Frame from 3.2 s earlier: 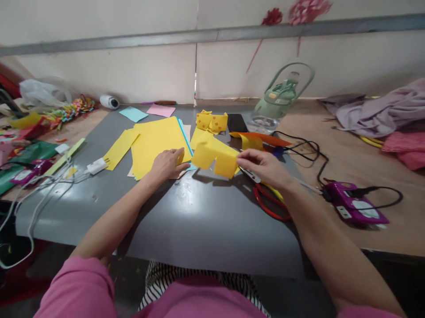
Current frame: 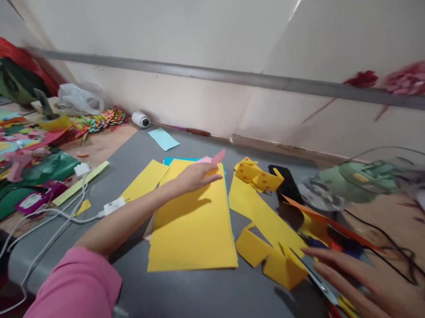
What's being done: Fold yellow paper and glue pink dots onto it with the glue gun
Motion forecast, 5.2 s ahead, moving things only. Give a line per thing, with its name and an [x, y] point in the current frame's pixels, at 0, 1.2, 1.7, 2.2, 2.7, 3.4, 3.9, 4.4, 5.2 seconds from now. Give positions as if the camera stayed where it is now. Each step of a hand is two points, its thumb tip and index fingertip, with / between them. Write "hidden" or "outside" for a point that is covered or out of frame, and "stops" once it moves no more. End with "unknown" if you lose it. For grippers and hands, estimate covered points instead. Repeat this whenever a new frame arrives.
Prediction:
plain yellow folded paper glasses: [271, 259] [271, 259] [257, 230] [256, 226] stops
large yellow paper sheets: [191, 221] [191, 221] [191, 221] [191, 221] [190, 215] [185, 196] stops
pink paper sheet: [214, 160] outside outside [266, 312] [271, 311] [262, 300] [268, 299] [272, 305] [261, 298]
left hand: [219, 175]/[217, 170] outside outside [233, 313]/[230, 313] [218, 263]/[229, 240] outside/[242, 312] [246, 307]/[232, 302] [243, 304]/[231, 301] outside
right hand: [312, 264]/[296, 250] outside [275, 234]/[270, 229] outside outside outside outside outside outside

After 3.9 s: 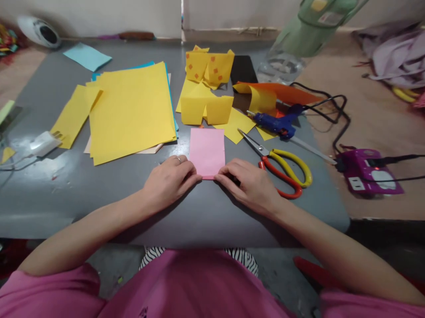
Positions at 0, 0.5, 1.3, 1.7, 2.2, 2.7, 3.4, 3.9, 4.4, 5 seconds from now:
pink paper sheet: [207, 153] [211, 154] [202, 156] [201, 156] [200, 155] [200, 155] [200, 156] stops
left hand: [199, 174]/[191, 177] [198, 174]/[189, 177] [199, 183]/[191, 186] [197, 181]/[190, 185] [195, 183]/[202, 179] [191, 188]/[207, 180] [190, 198]/[198, 182] [189, 198]/[197, 182] [170, 195]/[180, 184] [207, 184]/[204, 183]
right hand: [216, 175]/[219, 179] [217, 178]/[220, 182] [219, 180]/[220, 182] [217, 178]/[225, 181] [216, 176]/[221, 177] [224, 184]/[215, 185] [221, 186]/[206, 180] [233, 188]/[218, 179] [236, 189]/[219, 179] [281, 173]/[277, 156]

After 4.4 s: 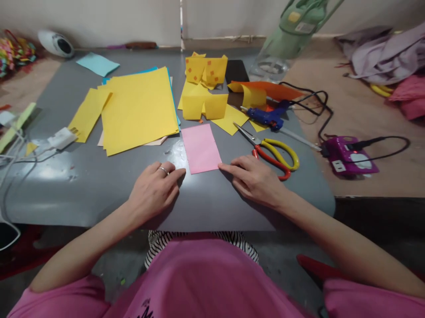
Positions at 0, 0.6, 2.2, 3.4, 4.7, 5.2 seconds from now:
pink paper sheet: [201, 148] [203, 149] [178, 98] [187, 104] [185, 108] [188, 109]
red and yellow scissors: [264, 150] [262, 150] hidden [233, 148] [235, 150] [237, 154]
left hand: [176, 180]/[184, 170] [208, 171]/[205, 171] [179, 90]/[176, 107] [192, 104]/[186, 118] [191, 107]/[188, 114] [188, 106]/[188, 110]
right hand: [234, 173]/[219, 166] [273, 158]/[269, 145] unknown

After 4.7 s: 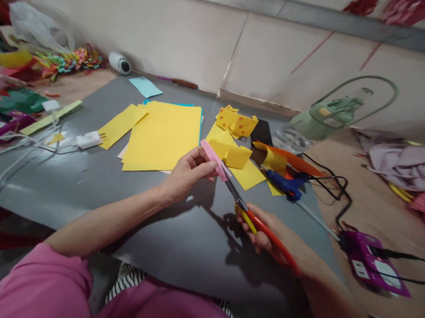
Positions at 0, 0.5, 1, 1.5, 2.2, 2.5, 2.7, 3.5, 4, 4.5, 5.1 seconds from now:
pink paper sheet: [213, 159] [215, 160] [218, 165] [219, 168] [216, 168] [217, 168] [217, 168] [221, 171] stops
left hand: [220, 162]/[213, 164] [217, 160]/[214, 160] [214, 157]/[204, 160] [215, 161]/[207, 163] [213, 161]/[206, 163] [214, 162]/[206, 163] [214, 161]/[205, 163] [214, 164]/[209, 166] stops
right hand: [245, 230]/[242, 225] [239, 234]/[243, 226] [236, 234]/[244, 227] [242, 233]/[244, 229] [240, 233]/[247, 232] [236, 232]/[246, 232] [235, 232]/[243, 232] [242, 234]/[243, 231] [253, 240]/[245, 232] [253, 242]/[245, 234] [252, 244]/[245, 233]

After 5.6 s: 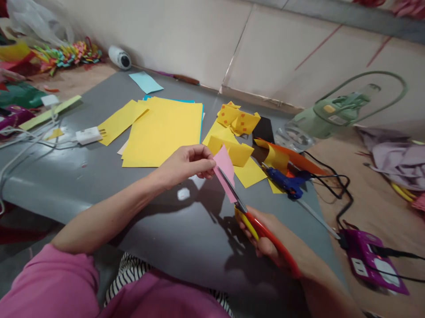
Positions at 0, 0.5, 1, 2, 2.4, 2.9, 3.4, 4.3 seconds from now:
pink paper sheet: [225, 171] [225, 172] [226, 173] [227, 179] [253, 160] [274, 187] stops
red and yellow scissors: [246, 215] [246, 215] [245, 216] [246, 217] [260, 201] [278, 237] stops
narrow pink paper strip: hidden hidden hidden hidden [225, 183] [228, 180] [229, 178] [231, 177]
left hand: [216, 164]/[211, 165] [214, 163]/[211, 163] [215, 167]/[212, 167] [215, 177]/[213, 176] [215, 167]/[210, 170] [218, 163]/[208, 165] [221, 165]/[210, 168] [221, 164]/[210, 164]
right hand: [252, 244]/[245, 232] [241, 243]/[246, 230] [244, 244]/[245, 231] [249, 243]/[248, 231] [246, 208]/[266, 213] [256, 198]/[253, 196] [246, 190]/[241, 191] [246, 189]/[242, 193]

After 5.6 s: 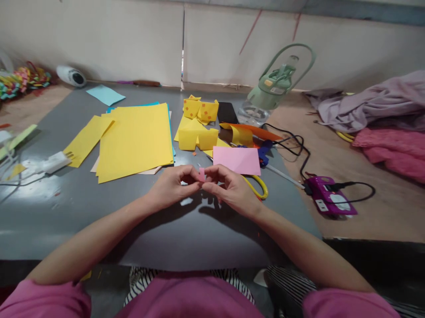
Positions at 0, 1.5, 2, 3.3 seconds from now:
red and yellow scissors: [256, 186] [256, 186] [256, 186] [240, 186]
left hand: [204, 183]/[199, 183] [207, 184]/[206, 187] [207, 184]/[206, 187] [204, 168]/[198, 175]
right hand: [200, 183]/[201, 175] [205, 177]/[206, 177] [205, 176]/[207, 178] [245, 191]/[240, 182]

